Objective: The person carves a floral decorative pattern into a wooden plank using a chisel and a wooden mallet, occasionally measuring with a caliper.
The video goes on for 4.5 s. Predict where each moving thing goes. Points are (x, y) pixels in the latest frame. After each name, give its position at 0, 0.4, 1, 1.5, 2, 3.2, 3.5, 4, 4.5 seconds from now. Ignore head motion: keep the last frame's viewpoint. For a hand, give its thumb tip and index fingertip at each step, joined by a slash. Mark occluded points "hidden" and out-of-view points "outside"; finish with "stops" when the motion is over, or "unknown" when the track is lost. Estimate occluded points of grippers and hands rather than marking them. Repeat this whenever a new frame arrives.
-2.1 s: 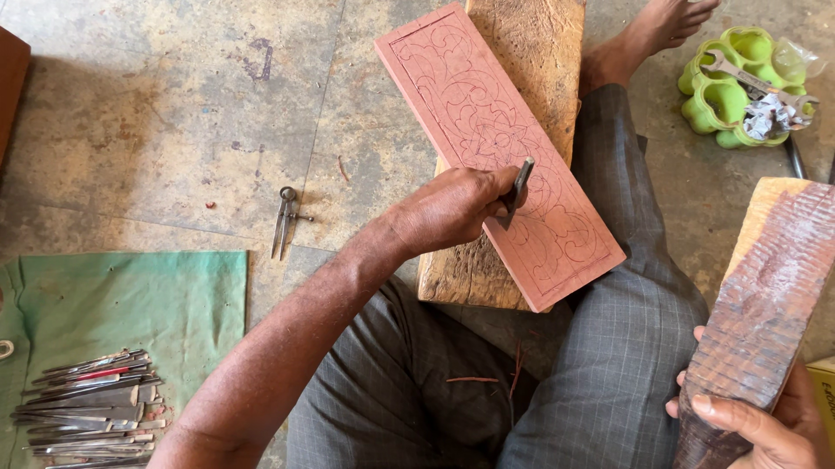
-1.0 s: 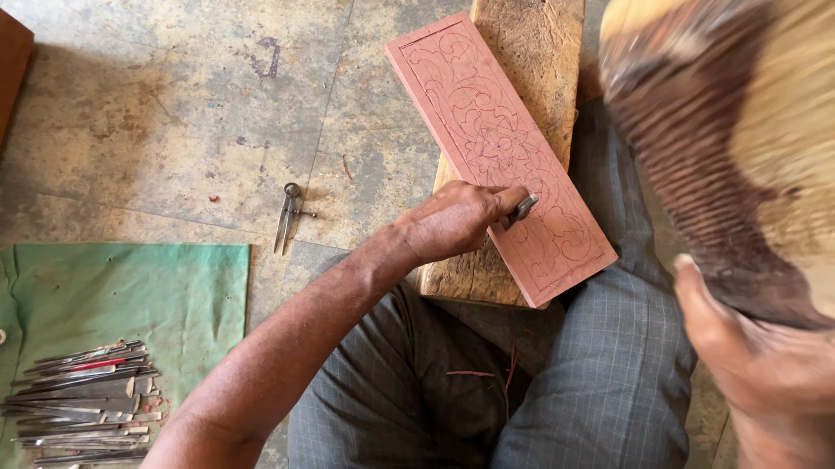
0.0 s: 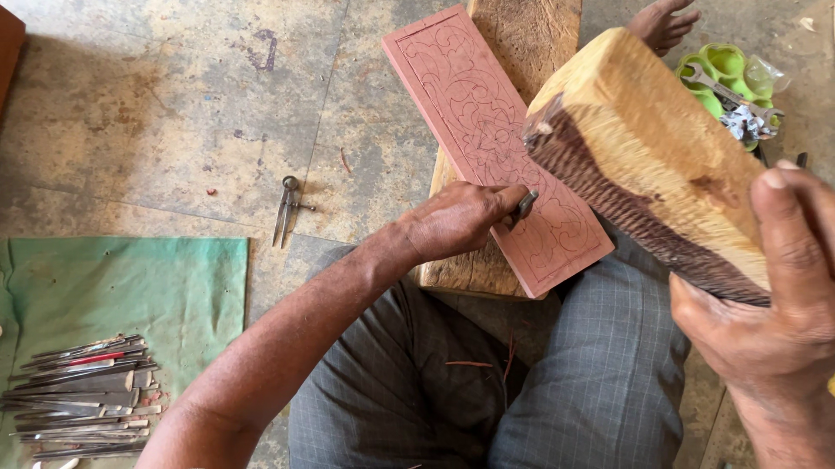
two-tone wooden block mallet: (659, 169) (731, 151) (662, 181) (721, 149) (629, 197) (655, 209) (707, 181) (687, 190) (632, 227)
steel carving chisel: (521, 208) (523, 214) (525, 216) (522, 221) (532, 225) (535, 232) stops
left hand: (490, 215)/(516, 211) (489, 219)/(519, 207) (492, 226)/(520, 218) (491, 227)/(518, 221) (490, 230)/(513, 224) (504, 240)/(527, 229) (508, 238)/(531, 229) (503, 244)/(534, 227) (499, 239)/(547, 229)
right hand: (690, 240)/(777, 196) (671, 265)/(719, 223) (692, 247)/(778, 202) (693, 284)/(772, 241) (672, 256)/(716, 202) (697, 266)/(771, 224) (710, 276)/(793, 218) (702, 287)/(797, 233) (681, 261)/(698, 233)

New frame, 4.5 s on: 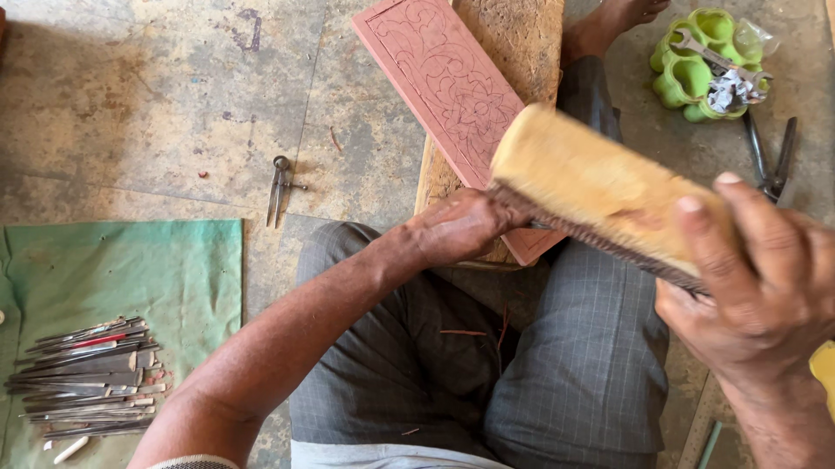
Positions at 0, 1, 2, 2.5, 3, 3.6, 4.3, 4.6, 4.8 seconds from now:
two-tone wooden block mallet: (620, 202) (694, 175) (635, 194) (669, 194) (607, 208) (671, 209) (677, 221) (670, 221) (681, 210)
steel carving chisel: (525, 210) (528, 210) (540, 223) (537, 218) (543, 219) stops
left hand: (487, 219)/(534, 208) (495, 221)/(519, 210) (501, 233)/(546, 208) (505, 235)/(530, 214) (524, 250)/(537, 224) (528, 248)/(541, 220) (523, 244)/(537, 220) (527, 249)/(542, 220) (529, 249)/(534, 225)
right hand: (667, 235)/(686, 206) (707, 266)/(815, 206) (679, 251)/(731, 215) (691, 254)/(801, 212) (676, 269)/(751, 234) (703, 267)/(779, 232) (701, 278)/(790, 238) (695, 277)/(785, 242) (698, 268)/(801, 233)

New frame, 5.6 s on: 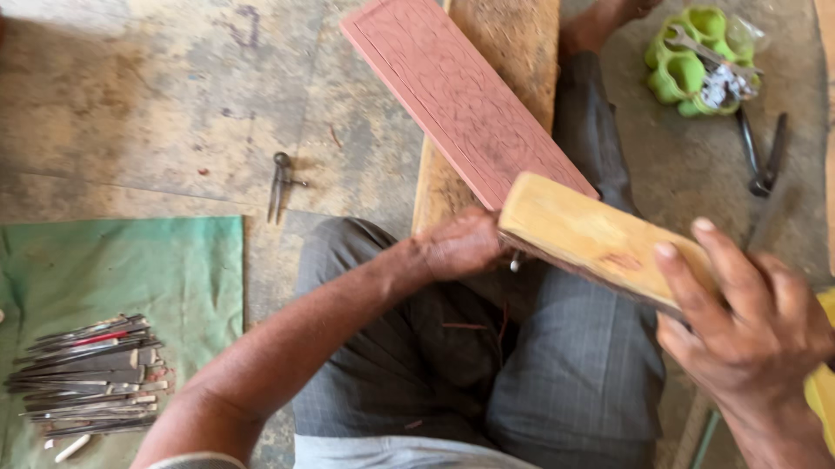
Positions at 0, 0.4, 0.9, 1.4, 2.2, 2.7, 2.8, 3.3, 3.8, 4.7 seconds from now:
two-tone wooden block mallet: (613, 245) (705, 233) (636, 258) (728, 285) (701, 283) (655, 139) (611, 140) (669, 145) (617, 155) (626, 177)
steel carving chisel: (517, 258) (556, 249) (533, 189) (505, 116) (513, 164) (511, 176) (511, 177) (510, 176) (524, 190) (537, 204)
left hand: (515, 256)/(527, 240) (533, 259)/(545, 241) (531, 253)/(540, 242) (495, 146)/(504, 124) (485, 170)/(499, 166) (476, 185)/(500, 172) (474, 186)/(496, 176) (483, 189)/(497, 180) (482, 196)/(506, 185) (491, 209)/(519, 198)
right hand: (676, 291)/(671, 249) (675, 323)/(690, 272) (671, 318)/(700, 265) (720, 352)/(686, 308) (692, 350)/(661, 320) (645, 234)/(714, 191) (647, 216)/(722, 152) (671, 251)/(741, 187) (658, 212)/(711, 165) (660, 235)/(709, 181)

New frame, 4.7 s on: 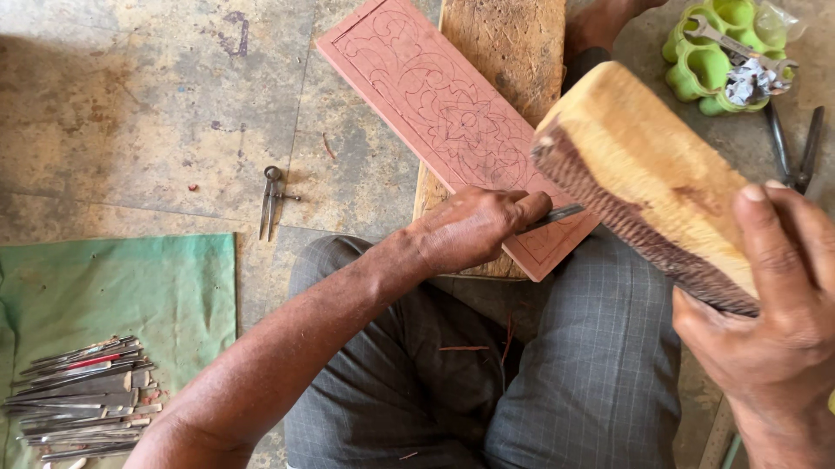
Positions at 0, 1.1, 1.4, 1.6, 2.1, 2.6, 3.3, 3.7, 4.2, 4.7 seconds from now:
two-tone wooden block mallet: (652, 193) (706, 200) (756, 186) (787, 204) (715, 219) (728, 221) (720, 228) (755, 289) (744, 315) (743, 309)
steel carving chisel: (552, 216) (554, 213) (564, 217) (571, 225) (573, 226) (570, 221) (586, 238) (552, 294) (547, 292) (474, 195)
left hand: (502, 222)/(532, 210) (514, 227)/(544, 215) (537, 247)/(542, 223) (546, 244)/(548, 221) (540, 236)/(566, 221) (543, 246)/(550, 222) (534, 247)/(578, 211) (542, 321)/(520, 318) (537, 320)/(522, 308) (488, 203)/(496, 190)
right hand: (692, 256)/(752, 205) (694, 280)/(793, 240) (714, 309)/(828, 262) (706, 302)/(820, 258) (721, 309)/outside (723, 314)/outside (737, 309)/(813, 287) (710, 369)/(727, 311) (712, 367)/(697, 322) (705, 359)/(700, 321)

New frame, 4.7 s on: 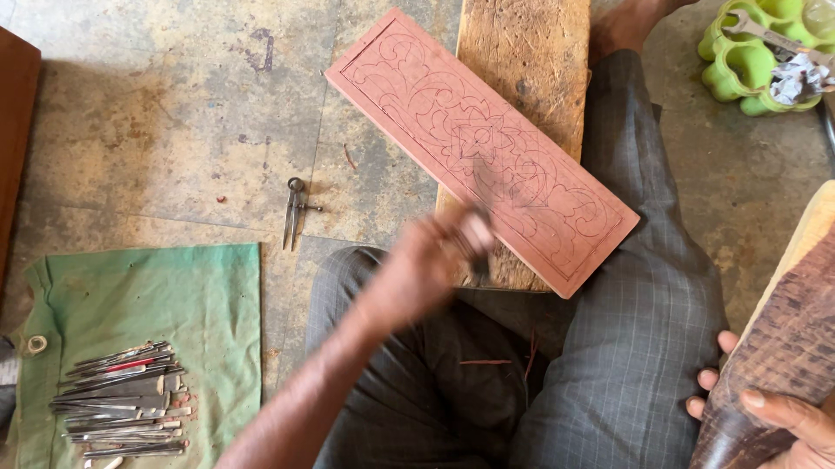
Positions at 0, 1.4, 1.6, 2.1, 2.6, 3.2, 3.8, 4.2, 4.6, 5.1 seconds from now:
two-tone wooden block mallet: (783, 341) (581, 207) (601, 194) (632, 175) (655, 184) (631, 212) (610, 235) (664, 208) (612, 242) (732, 207)
steel carving chisel: (480, 221) hidden (497, 211) (511, 221) (515, 221) (518, 226) (530, 234) (538, 241) (544, 238) (550, 233)
left hand: (494, 230)/(502, 217) (466, 224)/(490, 208) (456, 213)/(507, 192) (473, 227)/(504, 211) (483, 231)/(508, 217) (493, 227)/(515, 219) (496, 246)/(508, 241) (516, 261)/(535, 230) (522, 268)/(527, 237) (539, 282)/(541, 234)
right hand: (741, 396)/(735, 353) (648, 255)/(670, 215) (666, 258)/(687, 190) (657, 277)/(725, 228) (694, 280)/(784, 211) (687, 276)/(731, 218) (679, 279)/(702, 230) (709, 290)/(797, 237) (680, 292)/(698, 240) (716, 313)/(798, 255)

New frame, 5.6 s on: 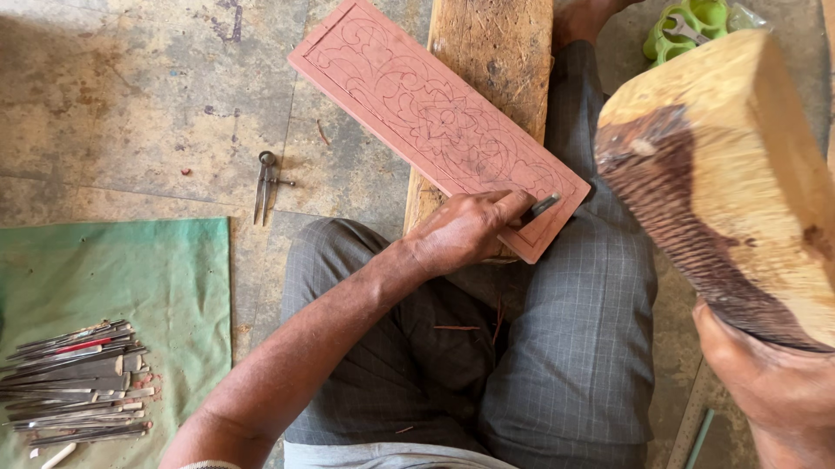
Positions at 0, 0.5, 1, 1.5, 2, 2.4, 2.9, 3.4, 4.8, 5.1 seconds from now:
two-tone wooden block mallet: (731, 193) (753, 171) (619, 211) (703, 189) (664, 217) (730, 199) (690, 224) (754, 224) hidden hidden
steel carving chisel: (536, 210) (529, 213) (536, 217) (543, 222) (543, 217) (557, 230) (552, 225) (563, 237) (542, 268) (535, 269)
left hand: (519, 252)/(528, 206) (516, 245)/(527, 208) (499, 230)/(540, 205) (515, 240)/(532, 217) (509, 233)/(537, 207) (515, 241)/(541, 225) (519, 232)/(543, 218) (518, 242)/(539, 234) (535, 294)/(508, 288) (528, 296)/(502, 292)
right hand: (682, 301)/(759, 247) (680, 321)/(758, 272) (681, 261)/(706, 214) (704, 294)/(774, 245) (703, 277)/(774, 227) (693, 287)/(771, 251) (721, 285)/(826, 248) (697, 314)/(799, 280) (642, 326)/(668, 304) (646, 290)/(683, 263)

